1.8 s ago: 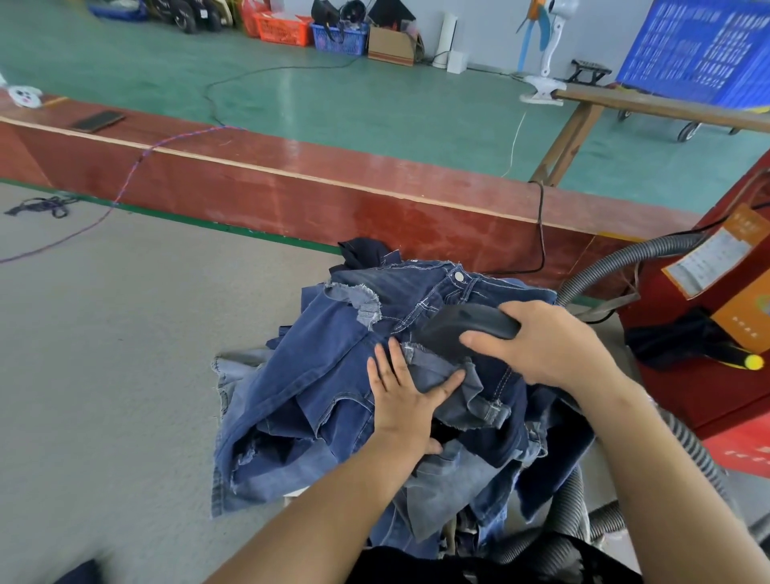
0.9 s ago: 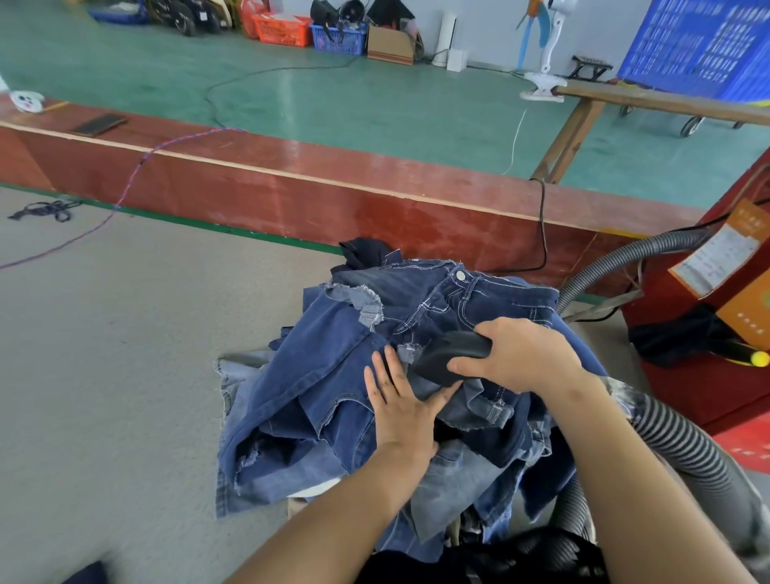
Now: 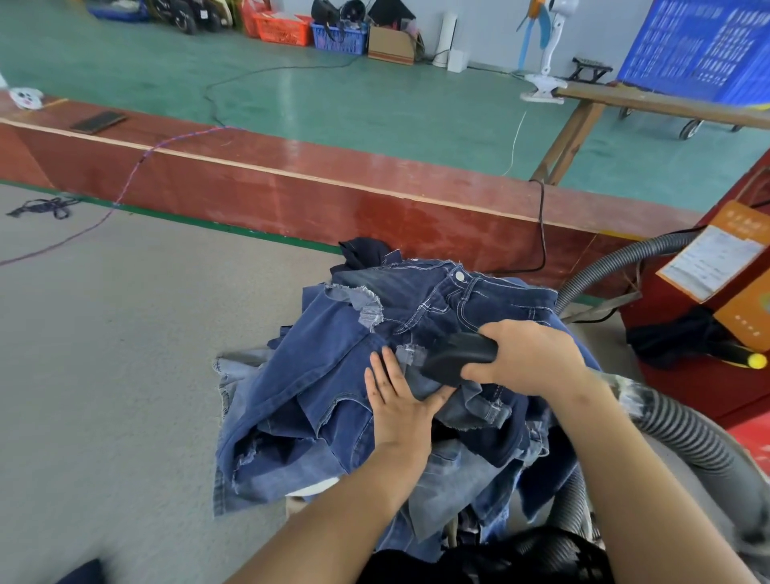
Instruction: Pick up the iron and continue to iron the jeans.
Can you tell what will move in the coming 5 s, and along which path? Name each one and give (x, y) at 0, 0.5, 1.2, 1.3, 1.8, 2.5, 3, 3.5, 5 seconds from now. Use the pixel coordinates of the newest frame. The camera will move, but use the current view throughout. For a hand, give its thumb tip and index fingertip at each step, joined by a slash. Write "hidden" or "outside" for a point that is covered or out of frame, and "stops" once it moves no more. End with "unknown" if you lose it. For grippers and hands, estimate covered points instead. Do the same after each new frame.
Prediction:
black handheld iron with hose: (462, 356) (461, 354) (458, 354) (445, 347) (473, 355) (456, 322) (423, 351) (453, 360) (438, 283)
left hand: (427, 420)/(455, 364) (427, 424)/(455, 366) (425, 428)/(453, 367) (426, 429)/(453, 366) (424, 430)/(452, 364) (410, 414)/(454, 364) (401, 412)/(426, 363) (410, 417)/(448, 364) (428, 414)/(435, 357)
right hand: (458, 361)/(481, 350) (458, 360)/(482, 350) (456, 358)/(481, 349) (441, 353)/(467, 345) (469, 362)/(496, 355) (450, 334)/(480, 331) (417, 356)/(442, 341) (449, 365)/(480, 357) (429, 297)/(459, 301)

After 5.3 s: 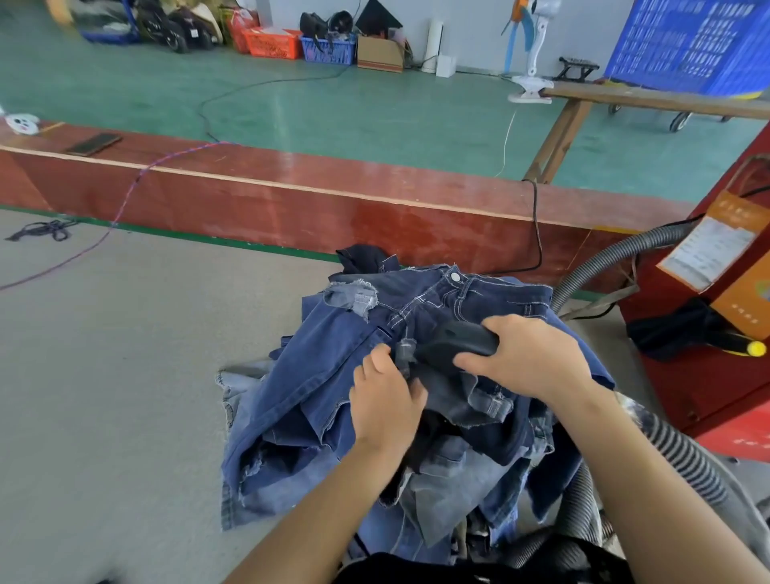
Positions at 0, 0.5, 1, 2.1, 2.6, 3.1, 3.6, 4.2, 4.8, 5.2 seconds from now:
black handheld iron with hose: (461, 344) (499, 354) (540, 340) (502, 327) (472, 335) (491, 352) (453, 359) (459, 348) (507, 345) (545, 363)
left hand: (418, 374)/(387, 349) (381, 371)/(392, 353) (490, 427)/(457, 356) (476, 449)/(470, 362) (474, 454)/(468, 363) (473, 456)/(470, 365) (469, 455)/(462, 369) (472, 449)/(463, 361) (443, 442)/(458, 386) (437, 442)/(456, 387)
right hand: (455, 350)/(487, 349) (496, 363)/(527, 361) (535, 348)/(567, 356) (500, 338)/(525, 327) (471, 345)/(496, 335) (490, 360)/(511, 346) (454, 367)/(473, 352) (458, 358)/(486, 346) (505, 358)/(536, 355) (543, 376)/(577, 374)

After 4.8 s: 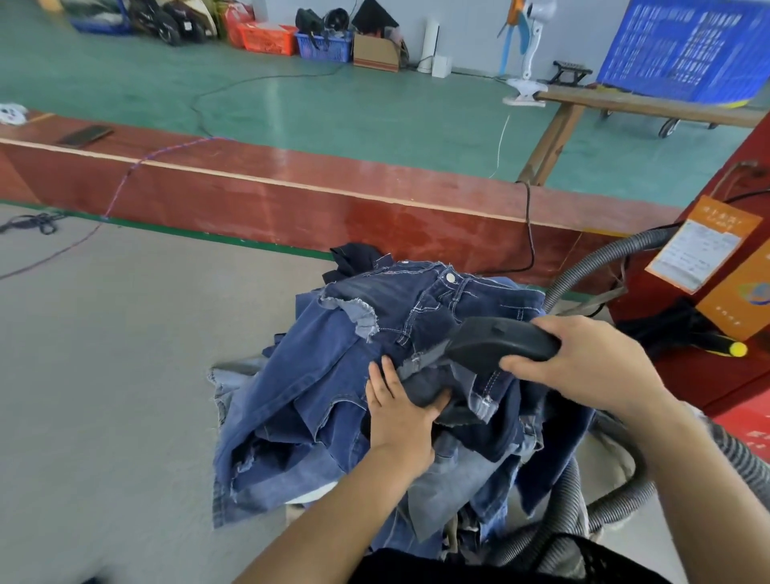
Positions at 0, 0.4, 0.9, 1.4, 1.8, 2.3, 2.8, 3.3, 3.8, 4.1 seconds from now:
black handheld iron with hose: (499, 343) (536, 361) (555, 308) (445, 364) (439, 358) (445, 315) (419, 359) (450, 360) (462, 322) (441, 370)
left hand: (436, 439)/(450, 383) (429, 439)/(448, 384) (480, 400)/(436, 346) (451, 438)/(433, 370) (441, 443)/(435, 369) (446, 436)/(442, 358) (441, 440)/(427, 371) (442, 440)/(437, 371) (444, 434)/(442, 358) (446, 441)/(432, 372)
right hand: (498, 355)/(528, 353) (534, 373)/(567, 372) (549, 322)/(578, 327) (444, 370)/(463, 355) (443, 364)/(460, 350) (443, 328)/(466, 321) (421, 370)/(443, 355) (451, 369)/(475, 355) (460, 331)/(486, 327) (441, 377)/(462, 362)

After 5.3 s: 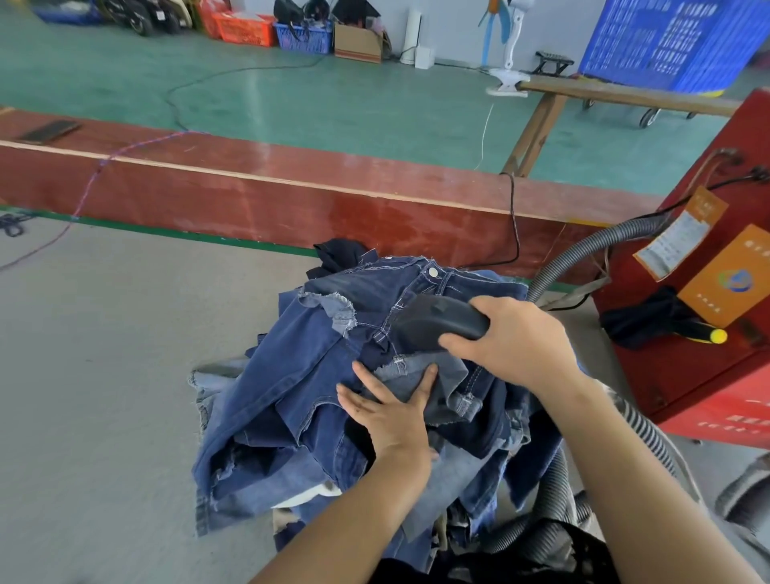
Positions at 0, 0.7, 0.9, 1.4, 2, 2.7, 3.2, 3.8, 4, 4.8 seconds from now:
black handheld iron with hose: (442, 321) (441, 343) (433, 327) (449, 300) (427, 351) (407, 347) (410, 350) (420, 351) (423, 354) (432, 354)
left hand: (432, 434)/(428, 354) (434, 437)/(424, 358) (430, 436)/(424, 355) (467, 391)/(412, 337) (455, 433)/(425, 360) (441, 443)/(429, 362) (439, 445)/(431, 361) (424, 435)/(439, 361) (433, 445)/(433, 362) (432, 449)/(429, 365)
right hand: (441, 332)/(465, 328) (441, 352)/(471, 347) (432, 337)/(463, 337) (446, 311)/(479, 316) (426, 356)/(451, 345) (409, 355)/(432, 343) (412, 356)/(432, 342) (428, 354)/(441, 338) (430, 356)/(443, 339) (435, 359)/(452, 343)

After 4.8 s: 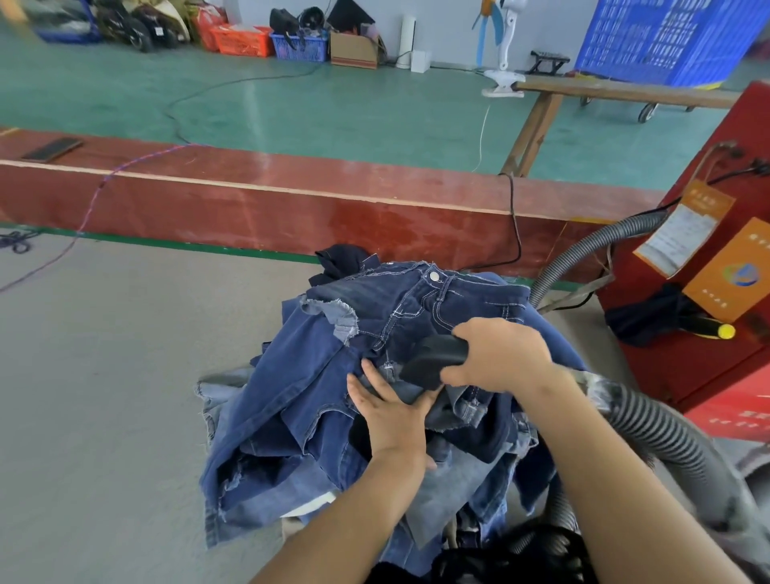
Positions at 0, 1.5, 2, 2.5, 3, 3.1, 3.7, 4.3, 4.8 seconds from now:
black handheld iron with hose: (436, 359) (498, 268) (502, 267) (481, 275) (440, 353) (435, 361) (397, 362) (439, 337) (416, 378)
dark denim shorts with white stitching: (422, 320) (432, 325) (443, 326) (428, 323) (414, 322) stops
left hand: (439, 454)/(433, 370) (410, 376)/(376, 358) (374, 337)/(380, 330) (438, 392)/(426, 348) (424, 442)/(432, 385) (418, 442)/(431, 382) (412, 446)/(428, 387) (417, 369)/(362, 338) (424, 392)/(327, 357)
right hand: (438, 363)/(455, 347) (494, 281)/(523, 290) (497, 279)/(527, 290) (477, 288)/(504, 295) (438, 362)/(464, 350) (435, 372)/(461, 359) (401, 365)/(422, 351) (435, 340)/(449, 310) (411, 378)/(400, 335)

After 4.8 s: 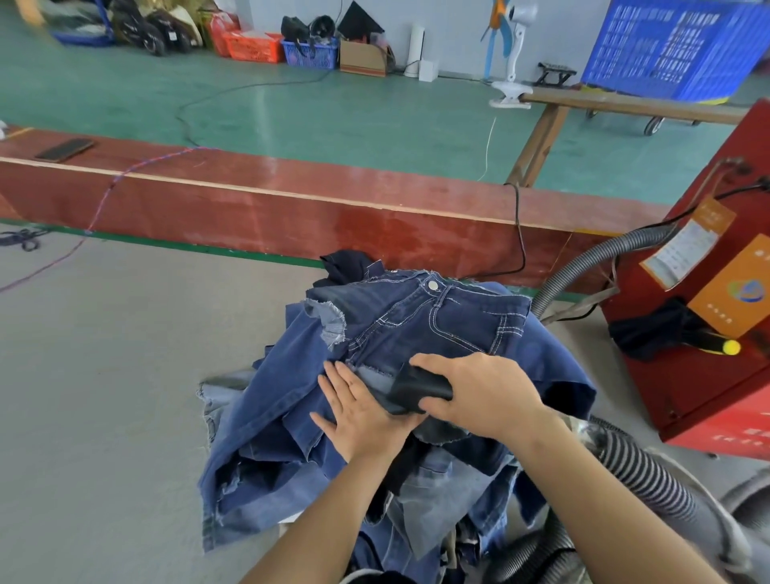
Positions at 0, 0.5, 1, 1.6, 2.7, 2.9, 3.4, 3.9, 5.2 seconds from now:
black handheld iron with hose: (420, 387) (375, 365) (435, 384) (397, 329) (425, 384) (395, 375) (425, 335) (406, 385) (405, 352)
left hand: (426, 400)/(330, 362) (414, 392)/(323, 367) (429, 403)/(329, 367) (433, 400)/(329, 367) (428, 402)/(329, 368) (422, 402)/(327, 369) (433, 404)/(349, 358) (422, 402)/(341, 361) (427, 402)/(332, 373)
right hand: (415, 387)/(404, 343) (367, 366)/(368, 312) (431, 388)/(443, 361) (392, 338)/(403, 306) (417, 384)/(424, 352) (392, 375)/(406, 351) (421, 339)/(434, 315) (405, 385)/(415, 357) (400, 355)/(402, 320)

